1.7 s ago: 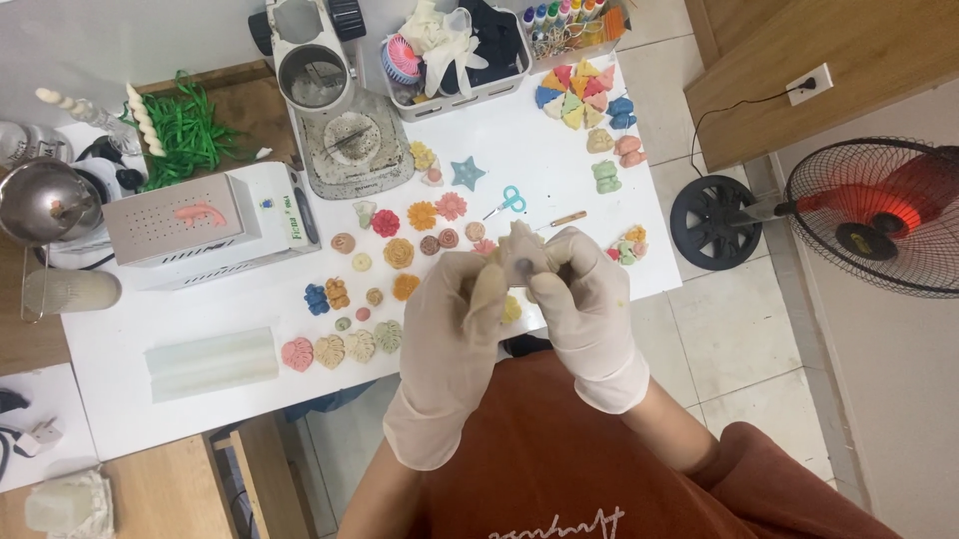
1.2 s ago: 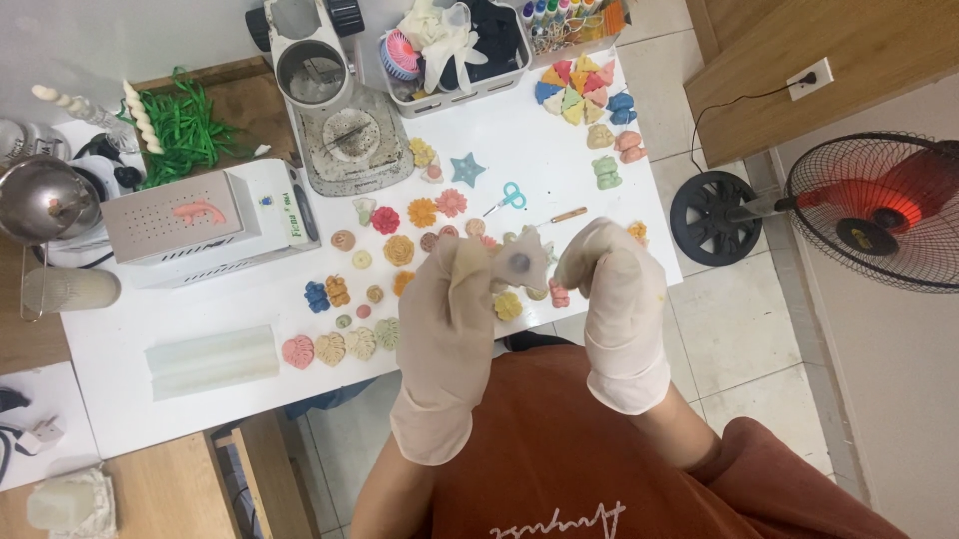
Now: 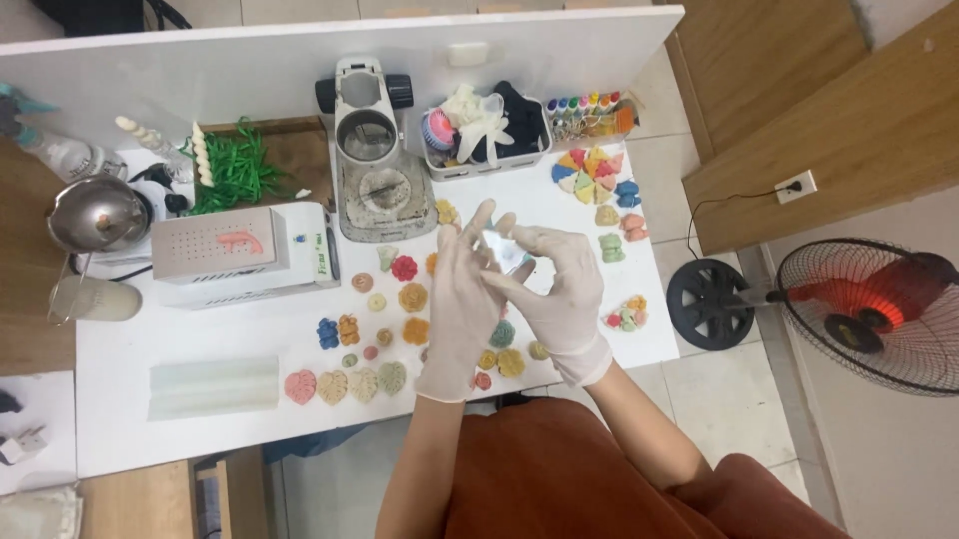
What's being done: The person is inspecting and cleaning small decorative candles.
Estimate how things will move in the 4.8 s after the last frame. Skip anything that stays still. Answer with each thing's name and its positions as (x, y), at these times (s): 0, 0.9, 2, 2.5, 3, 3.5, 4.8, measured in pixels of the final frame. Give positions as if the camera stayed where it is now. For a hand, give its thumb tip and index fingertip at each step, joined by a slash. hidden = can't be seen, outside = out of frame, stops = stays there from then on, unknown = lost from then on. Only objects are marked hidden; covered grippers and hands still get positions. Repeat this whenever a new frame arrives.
white candle with yellow flower decoration: (502, 252) (533, 284) (522, 290) (531, 280) (516, 289) (518, 347) (527, 341)
left hand: (504, 258)/(494, 217) (517, 314)/(507, 309) (513, 334)/(499, 310) (528, 333)/(496, 302) (514, 336)/(500, 277) (521, 385)/(511, 340) (521, 383)/(514, 340)
right hand: (488, 280)/(523, 241) (527, 323)/(565, 298) (534, 336)/(536, 278) (540, 322)/(533, 263) (521, 336)/(505, 302) (518, 390)/(501, 363) (529, 378)/(514, 369)

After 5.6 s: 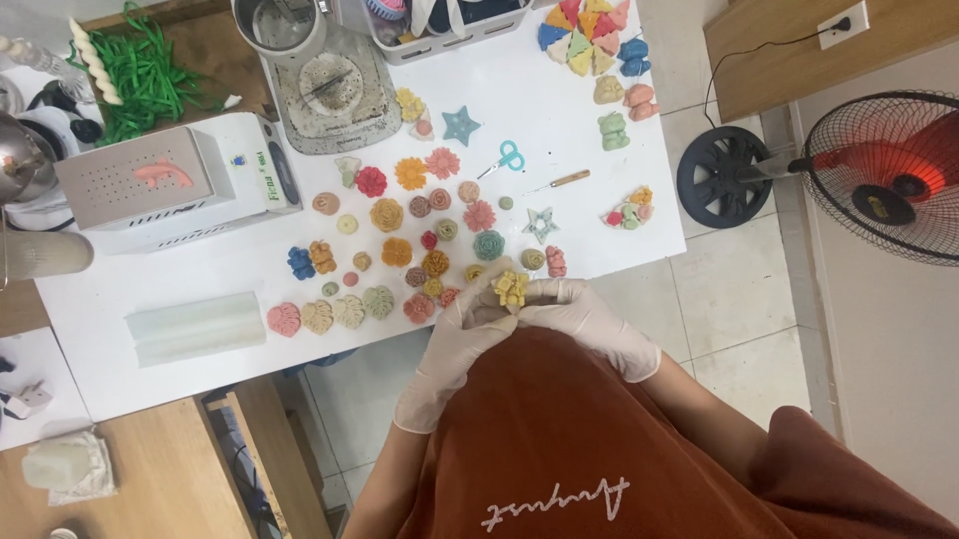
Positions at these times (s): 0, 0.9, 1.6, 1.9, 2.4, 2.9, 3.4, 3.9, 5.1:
white candle with yellow flower decoration: (509, 289) (531, 162) (501, 105) (502, 114) stops
small white star candle with pink topper: (421, 127) (421, 127) (421, 127) (432, 143) (426, 256) (500, 310) (496, 308) (500, 304) (486, 299)
left hand: (514, 323)/(506, 267) (464, 279)/(445, 248) (366, 364)/(397, 326) (381, 352)/(410, 316) (422, 257)/(431, 230) (469, 235)/(493, 243) (477, 264)/(487, 226) (485, 255)/(483, 244) (473, 261)/(477, 233)
right hand: (528, 315)/(514, 299) (518, 184)/(520, 149) (448, 171)/(456, 106) (430, 159)/(442, 120) (448, 255)/(437, 186) (511, 218)/(492, 236) (498, 229)/(482, 231) (513, 219)/(499, 244) (498, 262)/(485, 257)

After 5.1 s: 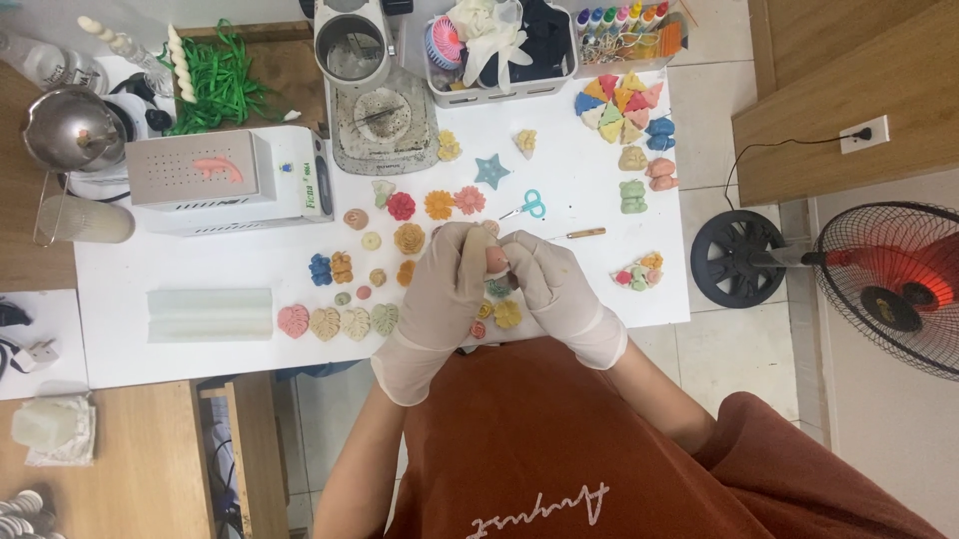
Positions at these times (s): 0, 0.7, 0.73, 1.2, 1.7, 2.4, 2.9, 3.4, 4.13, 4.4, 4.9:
small white star candle with pink topper: (496, 260) (514, 230) (515, 231) (500, 239) (499, 248) (511, 239) (515, 256) (505, 255) (494, 219) (495, 194) (473, 221)
left hand: (483, 263)/(491, 236) (490, 233)/(501, 202) (496, 239)/(501, 202) (501, 252)/(482, 190) (488, 268)/(484, 232) (470, 250)/(480, 191) (490, 281)/(475, 273) (501, 280)/(469, 277) (482, 244)/(492, 259) (462, 246)/(495, 261) (423, 205)/(475, 171)
right hand: (506, 268)/(495, 261) (522, 250)/(537, 186) (522, 250)/(531, 192) (508, 254)/(507, 218) (515, 265)/(517, 230) (527, 266)/(519, 224) (526, 278)/(529, 243) (518, 272)/(512, 235) (488, 258)/(488, 195) (486, 227)/(489, 164) (459, 249)/(463, 187)

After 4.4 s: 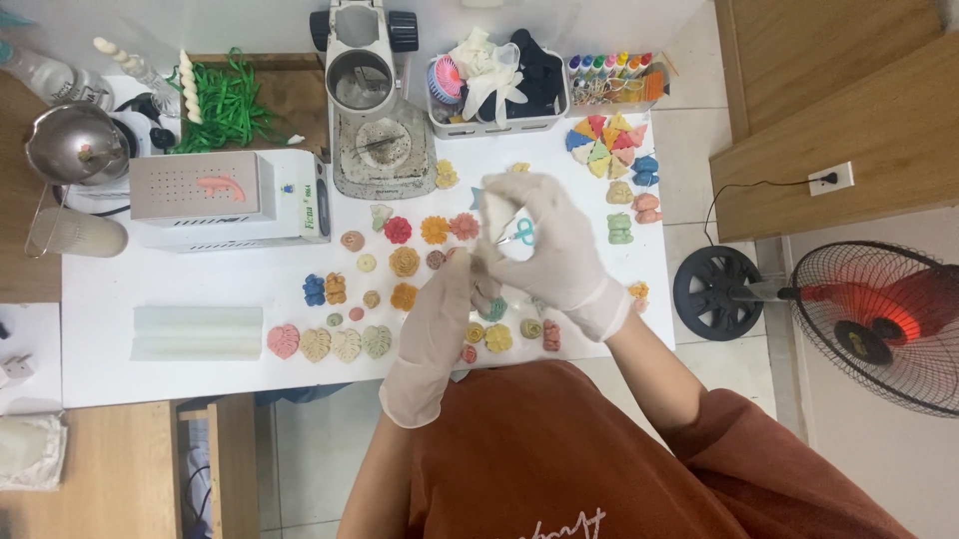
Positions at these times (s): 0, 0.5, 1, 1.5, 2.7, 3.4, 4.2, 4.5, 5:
small white star candle with pink topper: (496, 211) (478, 235) (486, 236) (462, 273) (357, 393) (356, 396) (349, 360) (381, 313) (532, 325)
left hand: (463, 261)/(493, 277) (426, 222)/(475, 192) (455, 217)/(490, 193) (441, 253)/(469, 248) (326, 378)/(355, 367) (326, 376)/(356, 365) (311, 346)/(346, 332) (353, 308)/(378, 297) (515, 306)/(539, 322)
right hand: (486, 243)/(491, 183) (461, 263)/(467, 203) (476, 268)/(476, 208) (510, 231)/(495, 205) (398, 136)/(396, 134) (398, 114)/(398, 107) (389, 105)/(413, 84) (382, 310)/(374, 265) (528, 338)/(532, 309)

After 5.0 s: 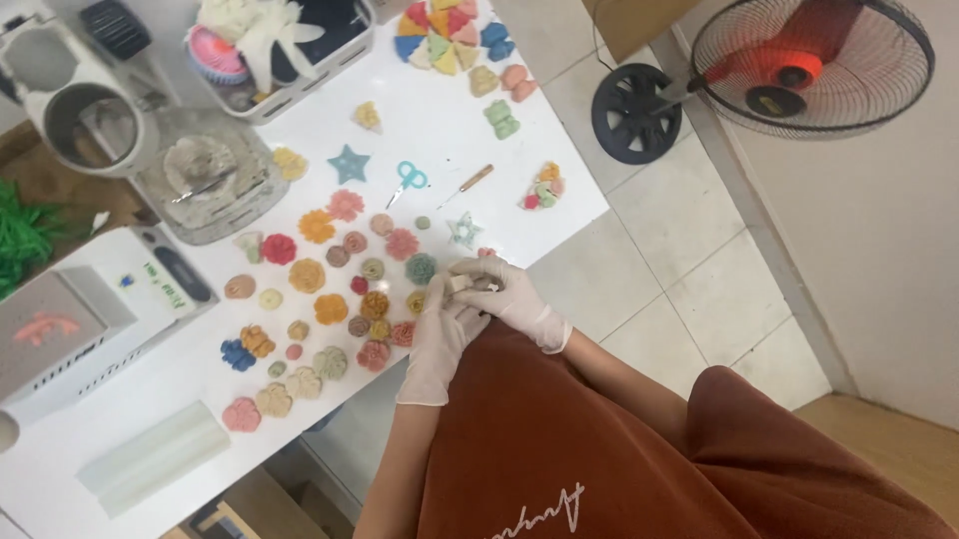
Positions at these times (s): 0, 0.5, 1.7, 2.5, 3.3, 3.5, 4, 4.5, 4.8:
white candle with yellow flower decoration: (367, 115) (367, 115) (367, 115) (367, 115) (367, 115) (367, 115) (367, 115) (405, 117) (418, 114)
small white star candle with pink topper: (465, 283) (584, 143) (525, 163) (524, 163) (550, 195) stops
left hand: (435, 277)/(470, 277) (473, 286)/(489, 289) (467, 292)/(482, 290) (457, 296)/(473, 295) (434, 318)/(453, 307) (434, 308)/(451, 300) (432, 305)/(450, 295) (418, 335)/(437, 320) (393, 372)/(407, 354)
right hand: (463, 301)/(456, 269) (583, 145)/(582, 134) (542, 172)/(508, 173) (531, 170)/(510, 171) (557, 234)/(565, 162) (556, 226)/(558, 157) (549, 221)/(554, 155) (417, 142)/(399, 115) (414, 129)/(402, 103)

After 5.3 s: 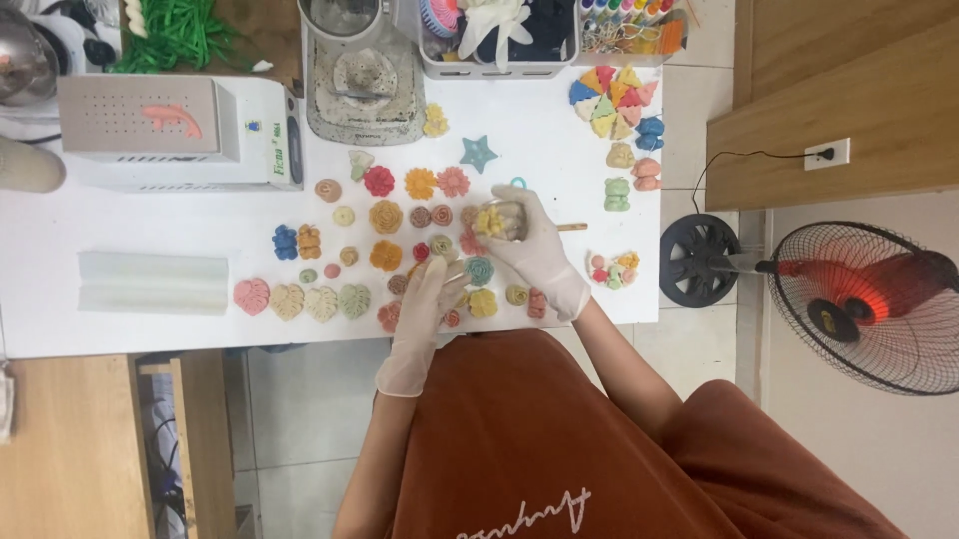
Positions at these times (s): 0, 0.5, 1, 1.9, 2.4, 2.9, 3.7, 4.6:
white candle with yellow flower decoration: (493, 222) (487, 256) (485, 247) (496, 234) (474, 266) (484, 256) (484, 253) (493, 262)
left hand: (437, 262)/(449, 253) (437, 257)/(466, 249) (456, 222)/(505, 210) (446, 208)/(500, 190) (447, 198)/(505, 175) (449, 204)/(500, 192) (442, 235)/(463, 209) (486, 288)/(474, 266)
right hand: (483, 240)/(493, 195) (490, 272)/(487, 227) (484, 258)/(498, 222) (495, 261)/(514, 205) (477, 288)/(490, 243) (481, 278)/(498, 229) (479, 272)/(490, 220) (506, 280)/(504, 224)

